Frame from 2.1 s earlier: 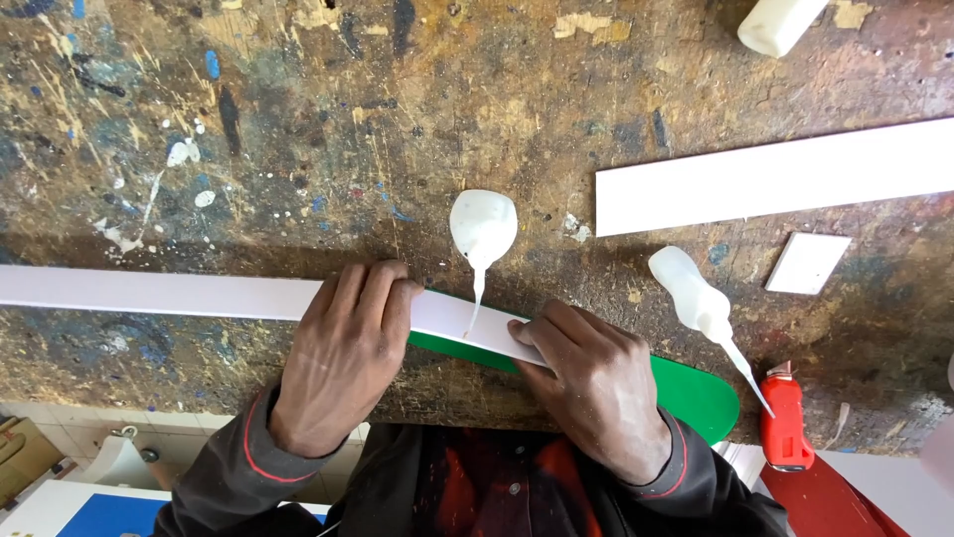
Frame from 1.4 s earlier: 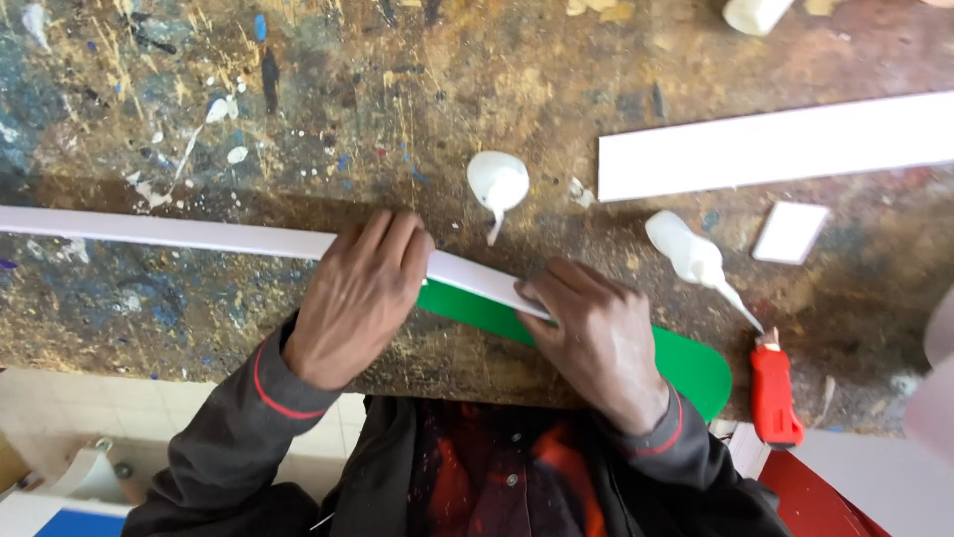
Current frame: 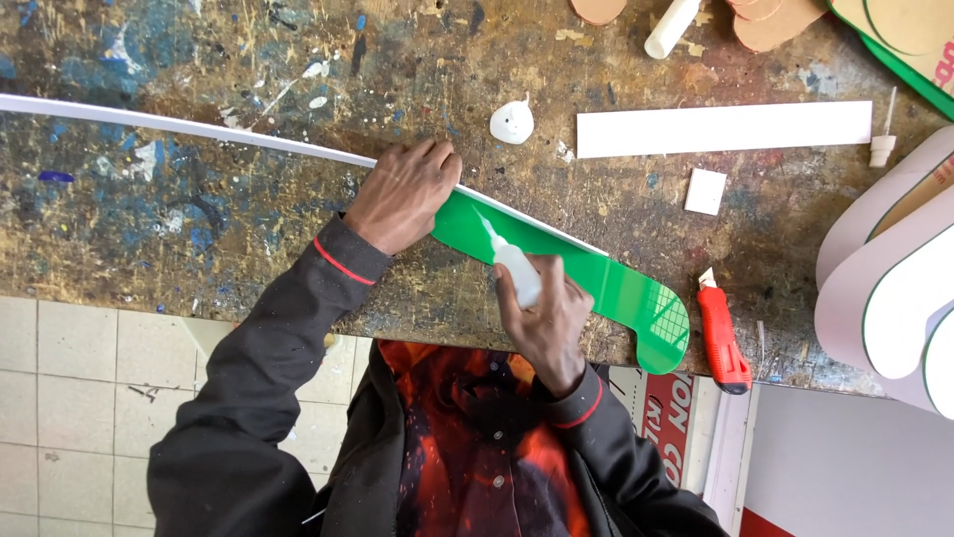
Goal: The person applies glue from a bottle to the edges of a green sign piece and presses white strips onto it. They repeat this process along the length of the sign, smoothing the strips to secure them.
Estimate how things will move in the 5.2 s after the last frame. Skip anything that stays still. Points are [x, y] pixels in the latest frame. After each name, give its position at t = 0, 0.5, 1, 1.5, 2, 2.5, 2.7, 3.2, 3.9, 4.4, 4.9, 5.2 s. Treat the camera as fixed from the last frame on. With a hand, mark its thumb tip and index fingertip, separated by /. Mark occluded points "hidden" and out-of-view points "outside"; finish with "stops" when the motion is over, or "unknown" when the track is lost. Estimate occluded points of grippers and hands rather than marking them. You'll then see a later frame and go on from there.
long flexible white strip: [298, 148] [295, 148] [300, 149] [305, 150] [309, 151] [313, 149] [316, 150] [313, 149] [333, 154] [335, 154] stops
white glue bottle with long nozzle: [516, 273] [502, 260] [506, 261] [511, 264] [541, 286] [664, 190] [659, 183] [658, 183] [685, 199] [671, 165] [654, 161] [659, 163]
right hand: [498, 271]/[526, 260] [484, 256]/[510, 249] [487, 257]/[514, 252] [492, 259]/[520, 253] [521, 282]/[546, 271] [649, 197]/[685, 199] [639, 191]/[671, 188] [651, 239]/[696, 222] [699, 208]/[681, 202] [702, 175]/[694, 149] [678, 177]/[669, 151] [675, 181]/[669, 155]

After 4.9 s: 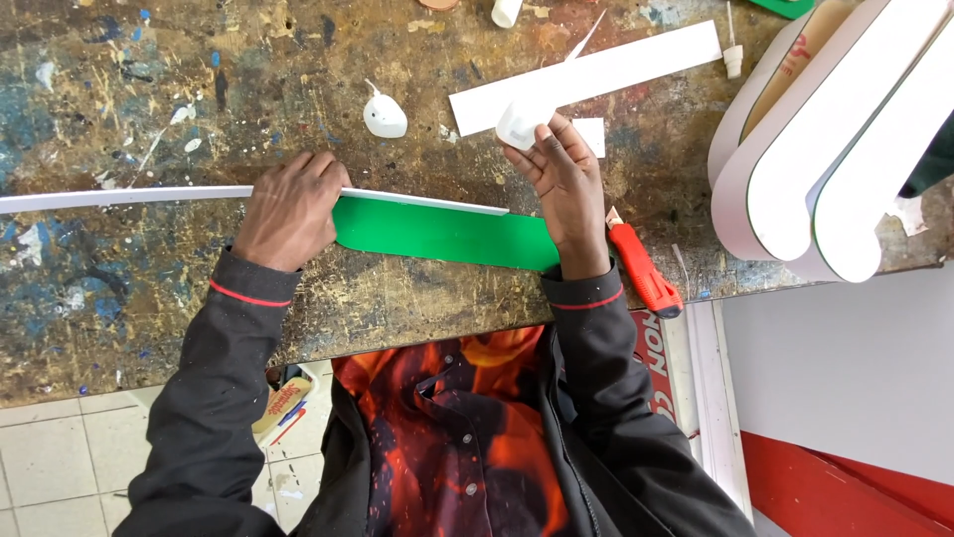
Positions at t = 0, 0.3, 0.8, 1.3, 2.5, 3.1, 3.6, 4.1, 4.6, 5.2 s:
green J-shaped sign piece: [465, 236] [466, 237] [466, 237] [471, 233] [462, 240] [405, 237] [382, 263] [371, 262] [363, 248] [359, 237]
long flexible white strip: [231, 191] [228, 193] [227, 195] [224, 193] [212, 181] [157, 74] [160, 58] [195, 51] [196, 83] [206, 111]
white glue bottle with long nozzle: [526, 122] [530, 123] [534, 147] [516, 95] [509, 10] stops
left hand: [315, 198]/[337, 188] [317, 199]/[338, 189] [317, 198]/[338, 195] [319, 199]/[337, 186] [318, 188]/[338, 178] [296, 125]/[294, 109] [300, 119]/[300, 114] [303, 137]/[323, 125] [319, 143]/[334, 129] [333, 147]/[333, 136]
right hand: [547, 130]/[535, 109] [544, 134]/[535, 113] [540, 145]/[549, 165] [504, 114]/[533, 71] [482, 280]/[487, 208] [403, 272]/[442, 215] [374, 293]/[413, 247] [380, 244]/[395, 248] [370, 200]/[374, 187] [370, 200]/[371, 193]

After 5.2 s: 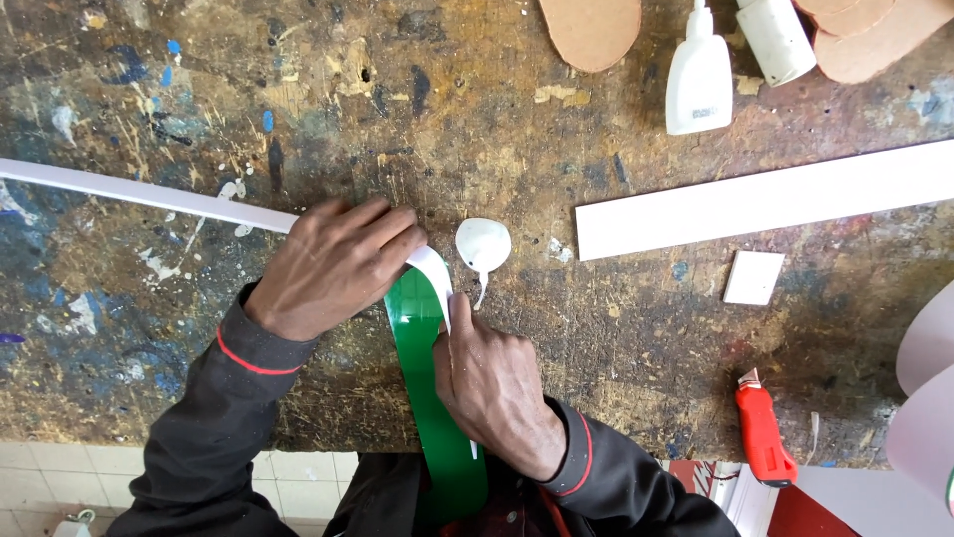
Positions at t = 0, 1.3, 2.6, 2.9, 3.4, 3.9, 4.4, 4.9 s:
green J-shaped sign piece: [429, 391] [436, 396] [438, 385] [435, 390] [432, 407] [442, 409] [454, 411] [458, 409]
long flexible white strip: [253, 216] [262, 236] [250, 245] [246, 250] [241, 261] [230, 254] [209, 255] [206, 243]
white glue bottle with long nozzle: [699, 82] [699, 82] [699, 82] [699, 82] [699, 82] [699, 82] [664, 289] [482, 415]
left hand: [407, 246]/[410, 235] [407, 248]/[414, 240] [395, 246]/[400, 243] [396, 248]/[404, 242] [382, 254]/[410, 243] [382, 246]/[401, 242] [398, 244]/[414, 239] [400, 232]/[414, 223]
right hand: [446, 333]/[448, 318] [434, 304]/[463, 272] [429, 284]/[448, 267] [429, 288]/[447, 267] [426, 283]/[448, 271] [648, 215]/[661, 228] [671, 334]/[690, 306] [457, 412]/[483, 425]

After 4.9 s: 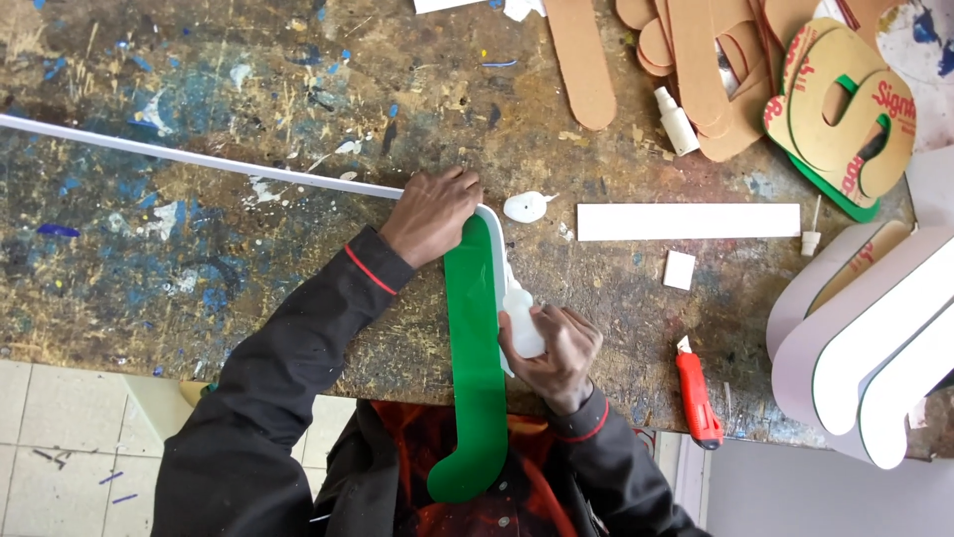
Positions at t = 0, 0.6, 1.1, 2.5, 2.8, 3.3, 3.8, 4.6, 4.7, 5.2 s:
green J-shaped sign piece: [475, 358] [476, 358] [477, 358] [479, 354] [478, 360] [475, 355] [480, 353] [476, 342] stops
long flexible white strip: [313, 180] [316, 183] [318, 183] [334, 181] [331, 181] [347, 183] [320, 183] stops
white glue bottle with long nozzle: [522, 321] [491, 295] [488, 289] [645, 204] [571, 145] stops
white glue bottle with thin nozzle: [525, 207] [525, 207] [525, 207] [525, 207] [525, 207] [679, 177] [771, 188] stops
left hand: [461, 202]/[470, 199] [460, 207]/[468, 203] [460, 204]/[471, 200] [442, 206]/[467, 203] [445, 213]/[462, 206] [442, 212]/[459, 206] [440, 204]/[459, 202] [436, 203]/[458, 197] [437, 204]/[459, 196] [436, 212]/[457, 200]
right hand: [500, 321]/[528, 318] [472, 305]/[491, 286] [473, 296]/[488, 280] [600, 195]/[650, 189] [564, 174]/[607, 142] [710, 203]/[707, 207] [527, 270]/[524, 266] [487, 214]/[484, 214] [487, 208]/[484, 211] [497, 310]/[497, 289]

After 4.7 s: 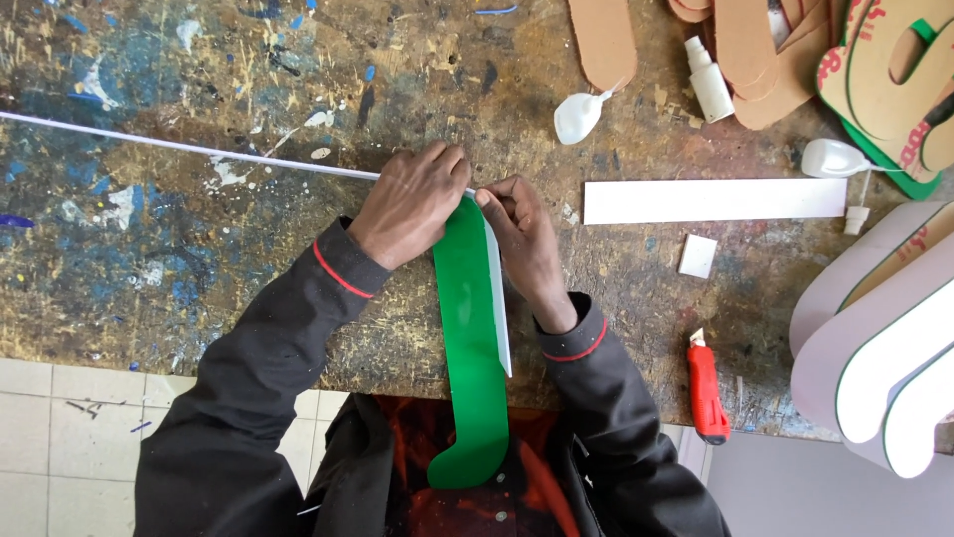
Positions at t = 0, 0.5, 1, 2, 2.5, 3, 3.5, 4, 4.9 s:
green J-shaped sign piece: [473, 340] [473, 333] [440, 337] [475, 338] [483, 296] [500, 282] [496, 285] [497, 283] [474, 312]
long flexible white strip: [291, 164] [289, 163] [288, 143] [332, 137] [355, 145] [379, 134] [372, 131] [380, 130] [321, 138]
left hand: [429, 185]/[454, 175] [429, 192]/[453, 179] [452, 168]/[466, 163] [457, 184]/[472, 188] [463, 191]/[475, 192] [478, 181]/[489, 176] [472, 182]/[482, 183] [470, 183]/[483, 181] [447, 195]/[478, 176]
right hand: [484, 194]/[482, 195] [494, 311]/[496, 283] [487, 318]/[492, 278] [495, 244]/[502, 236] [502, 230]/[505, 213] [510, 215]/[511, 210] [502, 220]/[510, 210] [499, 220]/[506, 214] [507, 196]/[501, 207]

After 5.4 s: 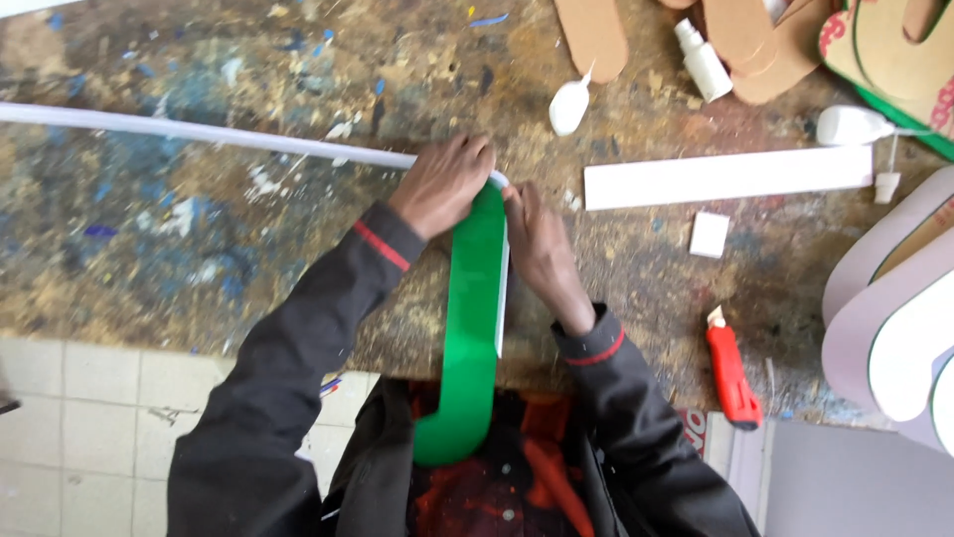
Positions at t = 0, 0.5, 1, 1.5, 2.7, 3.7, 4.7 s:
green J-shaped sign piece: [471, 321] [425, 315] [417, 262] [430, 251] [467, 224] [463, 216] [455, 234]
long flexible white strip: [306, 146] [276, 142] [295, 115] [356, 76] [378, 90] [354, 123] [342, 134]
left hand: [462, 178]/[484, 163] [484, 160]/[493, 162] [493, 164]/[503, 169] [485, 173]/[493, 171] [492, 175]/[492, 163] [459, 175]/[477, 157] [458, 179]/[480, 166]
right hand: [504, 195]/[508, 213] [509, 207]/[504, 216] [518, 208]/[510, 204] [509, 199]/[511, 192] [520, 164]/[507, 188] [510, 170]/[502, 193] [510, 174]/[503, 196]

